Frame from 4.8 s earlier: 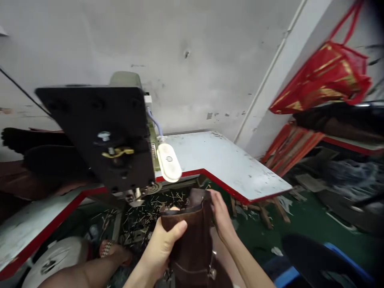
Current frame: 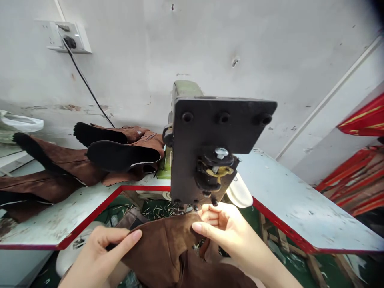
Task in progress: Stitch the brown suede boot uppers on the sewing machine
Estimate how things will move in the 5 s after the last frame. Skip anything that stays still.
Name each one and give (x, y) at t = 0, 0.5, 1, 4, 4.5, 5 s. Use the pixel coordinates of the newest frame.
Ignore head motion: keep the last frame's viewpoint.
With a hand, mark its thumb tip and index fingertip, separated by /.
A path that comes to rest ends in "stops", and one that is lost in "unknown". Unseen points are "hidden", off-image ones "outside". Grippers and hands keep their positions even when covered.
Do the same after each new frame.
brown suede boot upper: (171, 252) (181, 259) (191, 267) outside outside (147, 287)
right hand: (192, 221)/(199, 222) (185, 223)/(199, 224) (216, 243)/(217, 240) (191, 255)/(186, 258) (191, 258)/(186, 257) (176, 259)/(172, 243)

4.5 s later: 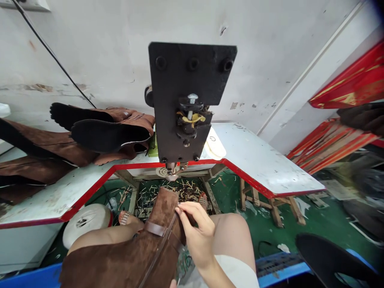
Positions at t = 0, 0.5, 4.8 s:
brown suede boot upper: (135, 252) (148, 237) hidden
right hand: (181, 209)/(177, 208) (169, 212)/(165, 201) unknown

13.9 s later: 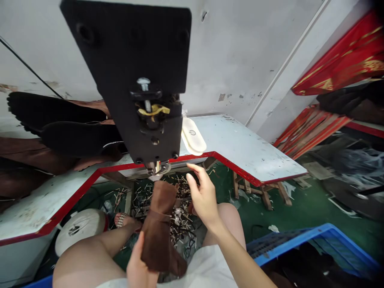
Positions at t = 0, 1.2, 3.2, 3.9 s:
brown suede boot upper: hidden (126, 222) hidden (53, 82)
brown suede boot upper: hidden hidden (304, 250) (187, 193)
right hand: (186, 179)/(182, 171) (138, 242)/(138, 237) (336, 282)/(325, 278) (197, 177)/(207, 187)

